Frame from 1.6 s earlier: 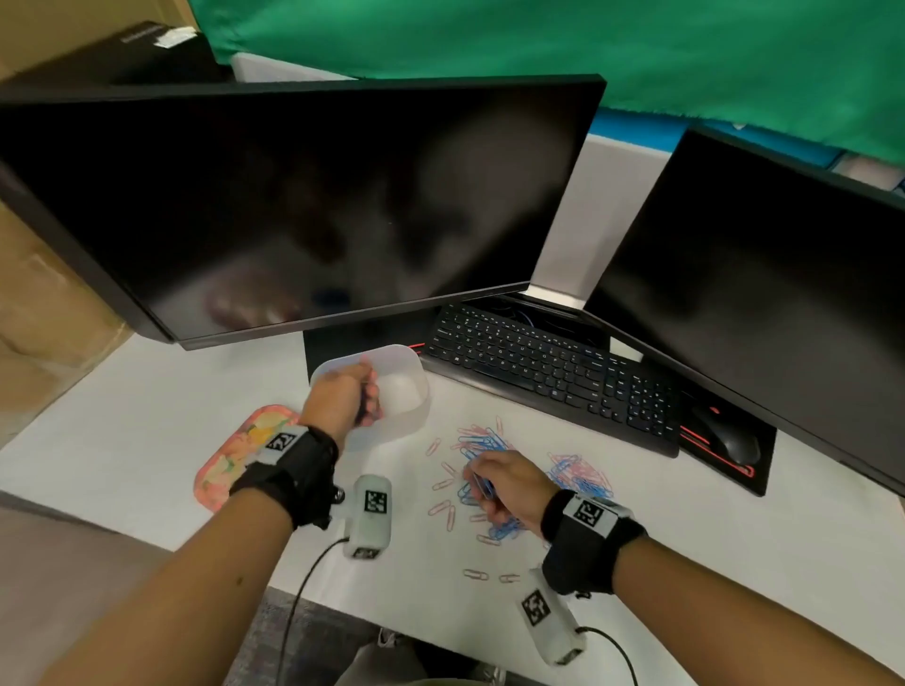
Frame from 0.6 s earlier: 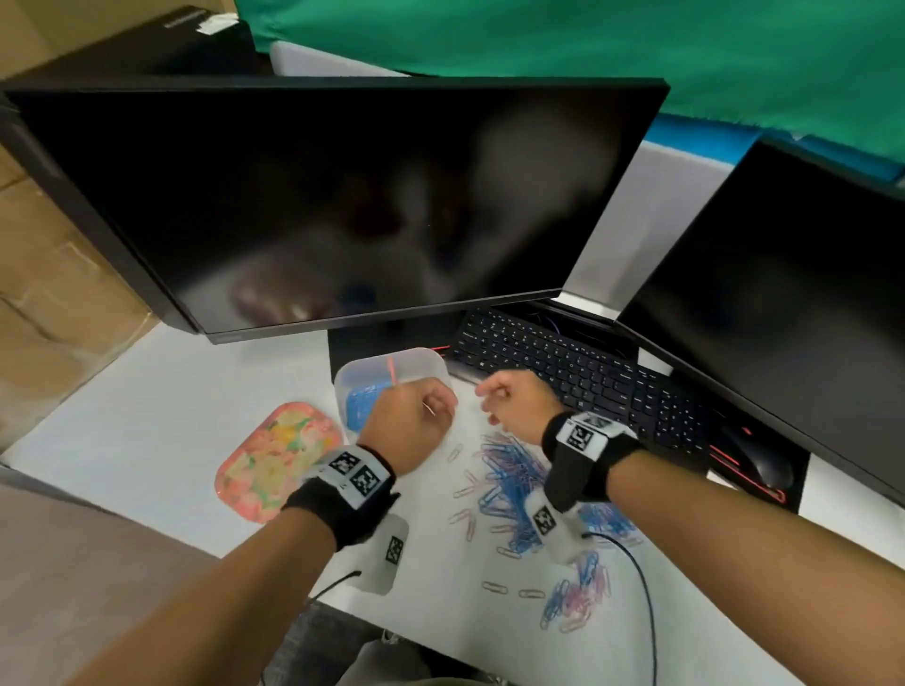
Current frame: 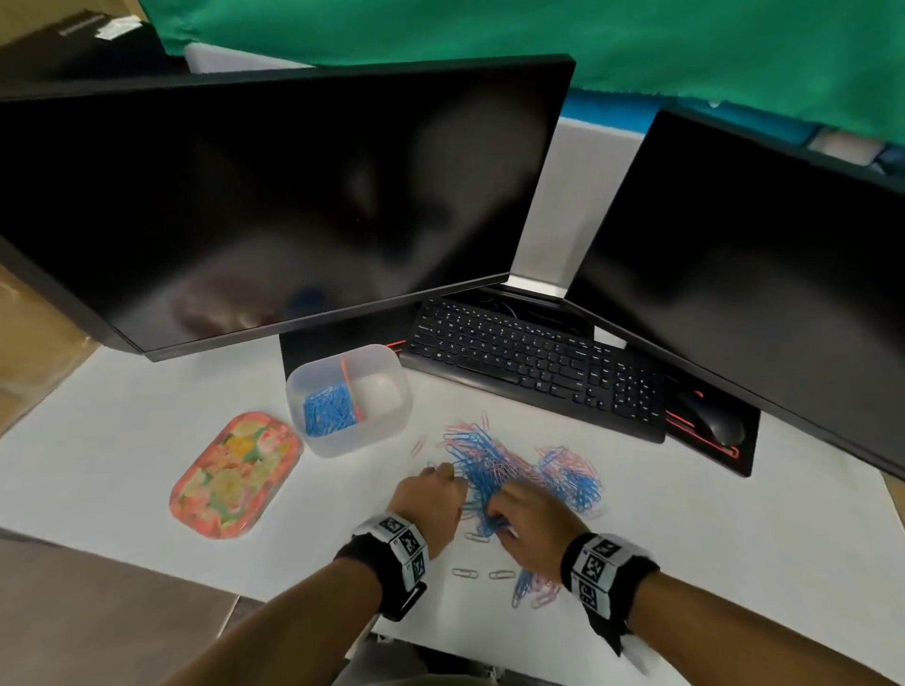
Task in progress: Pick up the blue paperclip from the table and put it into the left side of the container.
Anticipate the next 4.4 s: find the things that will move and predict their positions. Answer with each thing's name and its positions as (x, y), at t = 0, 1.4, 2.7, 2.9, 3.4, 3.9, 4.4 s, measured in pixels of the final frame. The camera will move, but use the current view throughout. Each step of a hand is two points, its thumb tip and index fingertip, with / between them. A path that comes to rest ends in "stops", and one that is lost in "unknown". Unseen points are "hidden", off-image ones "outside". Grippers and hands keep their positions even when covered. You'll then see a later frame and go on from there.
bunch of blue paperclips: hidden hidden hidden hidden (506, 498) (388, 421) hidden
left hand: (455, 501)/(458, 491) (474, 483)/(467, 495) (456, 470)/(457, 475) (451, 460)/(462, 458) (386, 414)/(396, 413) (305, 368)/(308, 363) (340, 394)/(361, 392)
right hand: (501, 527)/(495, 524) (532, 526)/(521, 525) (521, 496)/(517, 505) (522, 488)/(508, 492) (494, 477)/(486, 483) (372, 407)/(364, 406) (398, 376)/(384, 370)

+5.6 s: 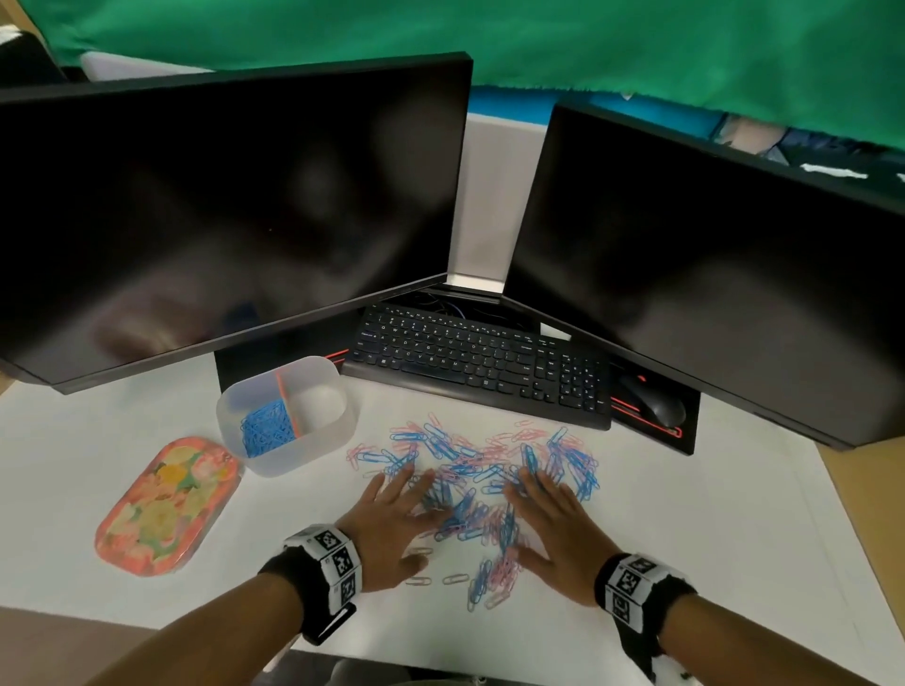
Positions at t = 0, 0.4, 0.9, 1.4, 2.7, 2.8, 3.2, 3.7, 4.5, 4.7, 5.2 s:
bunch of blue paperclips: hidden hidden hidden hidden hidden (374, 444) (356, 454) hidden hidden hidden hidden
bunch of blue paperclips: hidden hidden hidden hidden hidden hidden (419, 438) (275, 408) hidden hidden hidden
left hand: (429, 557)/(453, 504) (405, 465)/(420, 451) (376, 462)/(378, 448) (384, 429)/(402, 429) (378, 434)/(377, 442) (376, 431)/(375, 441) (370, 421)/(370, 428) (258, 403)/(259, 407) (312, 394)/(331, 389) (377, 437)/(393, 433) (398, 433)/(389, 426)
right hand: (512, 548)/(508, 485) (526, 476)/(515, 458) (453, 424)/(443, 422) (446, 431)/(436, 432) (435, 440)/(426, 426) (434, 444)/(427, 430) (421, 424)/(411, 426) (264, 389)/(260, 392) (388, 385)/(373, 394) (445, 428)/(428, 438) (459, 444)/(452, 441)

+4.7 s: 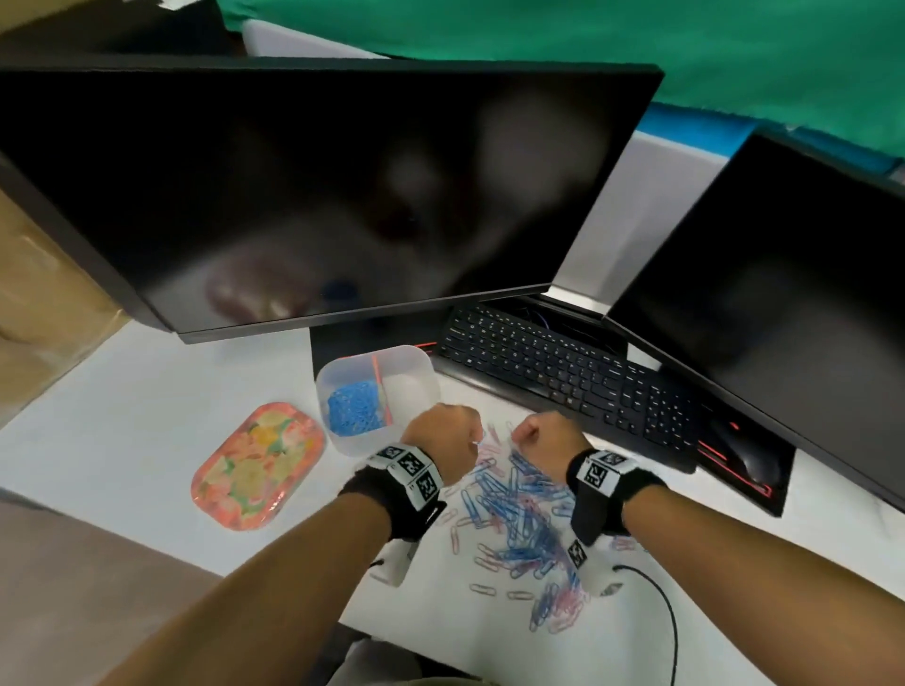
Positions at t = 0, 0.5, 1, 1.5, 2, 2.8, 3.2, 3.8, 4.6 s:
bunch of blue paperclips: hidden hidden hidden (545, 445) (533, 453) (550, 458) (549, 465) (409, 396) hidden
left hand: (466, 438)/(479, 437) (477, 436)/(467, 427) (464, 432)/(481, 423) (473, 457)/(479, 458) (465, 468)/(466, 457) (461, 456)/(468, 451) (461, 450)/(477, 455) (343, 342)/(360, 350) (459, 483)/(468, 486)
right hand: (531, 441)/(512, 448) (540, 460)/(531, 455) (539, 460)/(524, 446) (540, 456)/(533, 455) (542, 466)/(525, 459) (548, 464)/(528, 455) (543, 452)/(533, 449) (385, 381)/(376, 382) (526, 481)/(515, 488)

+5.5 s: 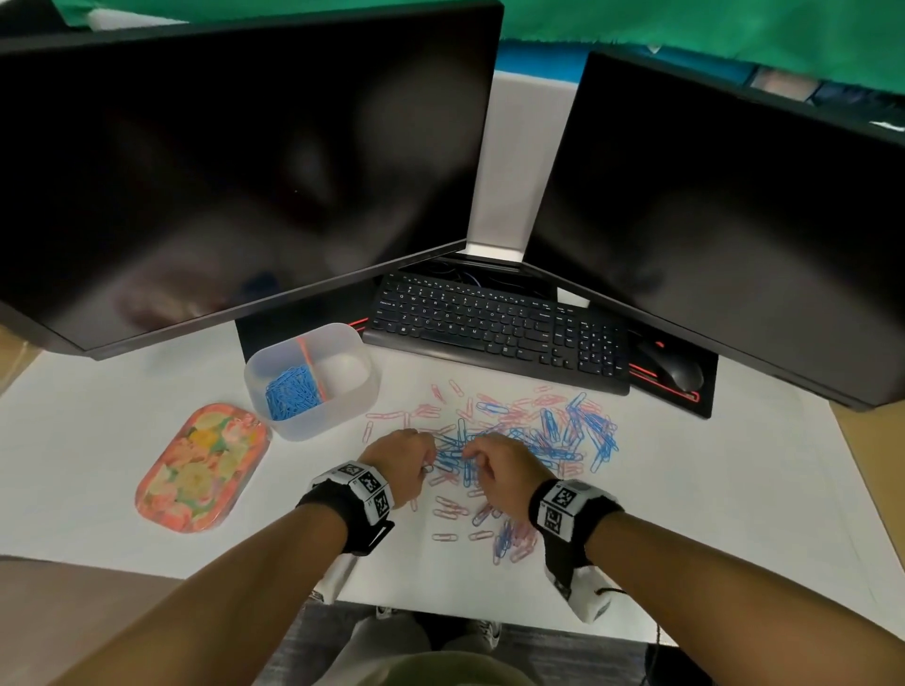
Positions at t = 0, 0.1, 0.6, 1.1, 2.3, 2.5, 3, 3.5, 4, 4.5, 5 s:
bunch of blue paperclips: hidden hidden hidden hidden (514, 442) (516, 444) (495, 437) (385, 391) (302, 376) hidden hidden
left hand: (423, 462)/(430, 455) (418, 462)/(430, 455) (423, 459)/(426, 459) (413, 447)/(423, 429) (442, 456)/(453, 457) (445, 456)/(449, 457) (426, 414)/(439, 403) (298, 355)/(310, 354) (247, 357)/(258, 350) (357, 375)/(373, 373) (471, 454)/(455, 450)
right hand: (487, 462)/(465, 454) (492, 450)/(470, 445) (500, 427)/(486, 432) (500, 450)/(490, 455) (505, 441)/(495, 445) (499, 442)/(496, 450) (482, 418)/(476, 422) (370, 375)/(359, 378) (287, 364)/(282, 365) (418, 371)/(402, 369) (513, 461)/(505, 461)

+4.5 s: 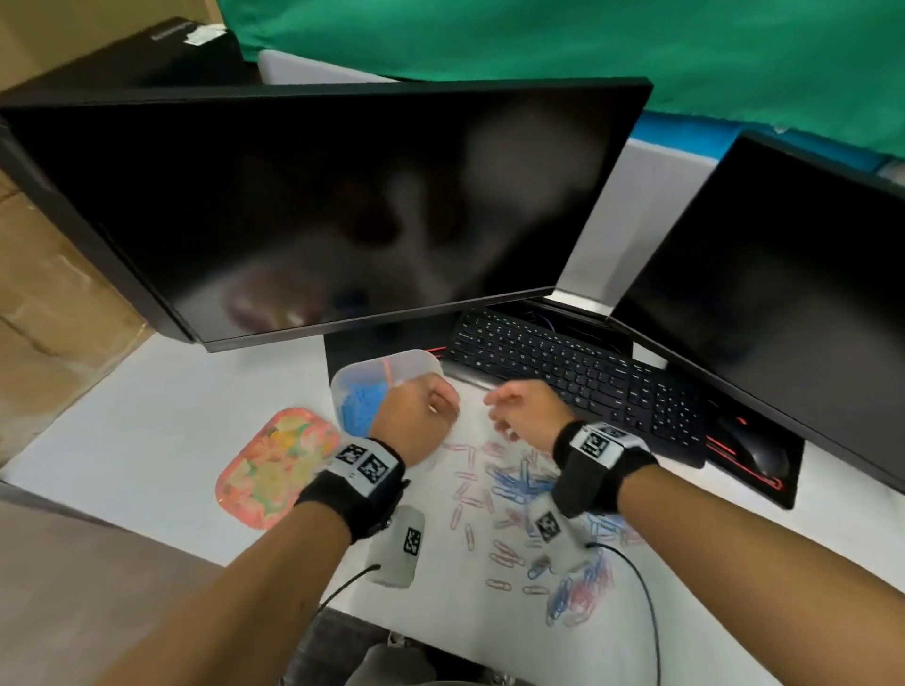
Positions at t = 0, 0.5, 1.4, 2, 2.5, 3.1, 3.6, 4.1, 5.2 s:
left hand: (444, 405)/(459, 407) (536, 502)/(518, 495) (504, 482)/(528, 484) (522, 525)/(527, 521) (510, 507)/(526, 504) (446, 450)/(453, 441) (359, 355)/(358, 365) (383, 363)/(400, 366) (497, 473)/(502, 472)
right hand: (499, 410)/(483, 406) (580, 519)/(571, 517) (582, 505)/(563, 492) (587, 502)/(574, 504) (578, 531)/(556, 530) (538, 470)/(536, 492) (414, 398)/(408, 401) (427, 376)/(408, 376) (529, 503)/(512, 497)

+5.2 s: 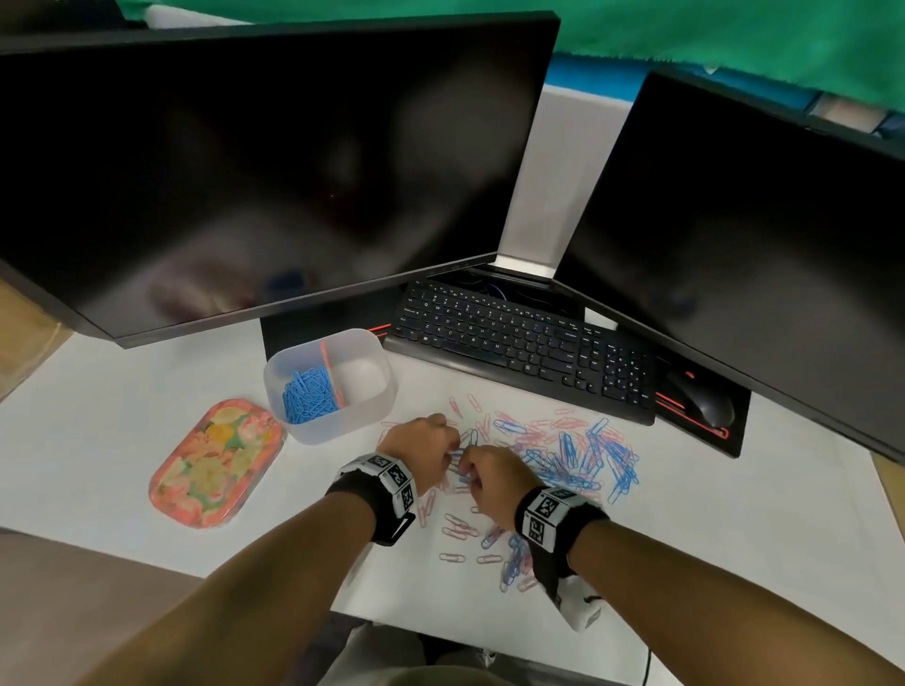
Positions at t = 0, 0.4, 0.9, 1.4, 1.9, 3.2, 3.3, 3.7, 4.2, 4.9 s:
bunch of blue paperclips: hidden hidden (440, 431) (413, 425) (308, 391) hidden hidden hidden hidden hidden
left hand: (446, 448)/(452, 446) (450, 450)/(453, 448) (421, 434)/(448, 426) (412, 426)/(419, 426) (299, 340)/(313, 354) (508, 528)/(497, 520) (503, 520)/(494, 514) (488, 495)/(492, 495) (474, 476)/(480, 465) (493, 497)/(491, 494)
right hand: (478, 475)/(462, 470) (496, 443)/(483, 450) (485, 432)/(472, 425) (470, 467)/(456, 464) (404, 422)/(409, 446) (563, 504)/(575, 521) (552, 511)/(575, 532) (556, 505)/(561, 514) (573, 498)/(558, 480) (558, 530)/(561, 526)

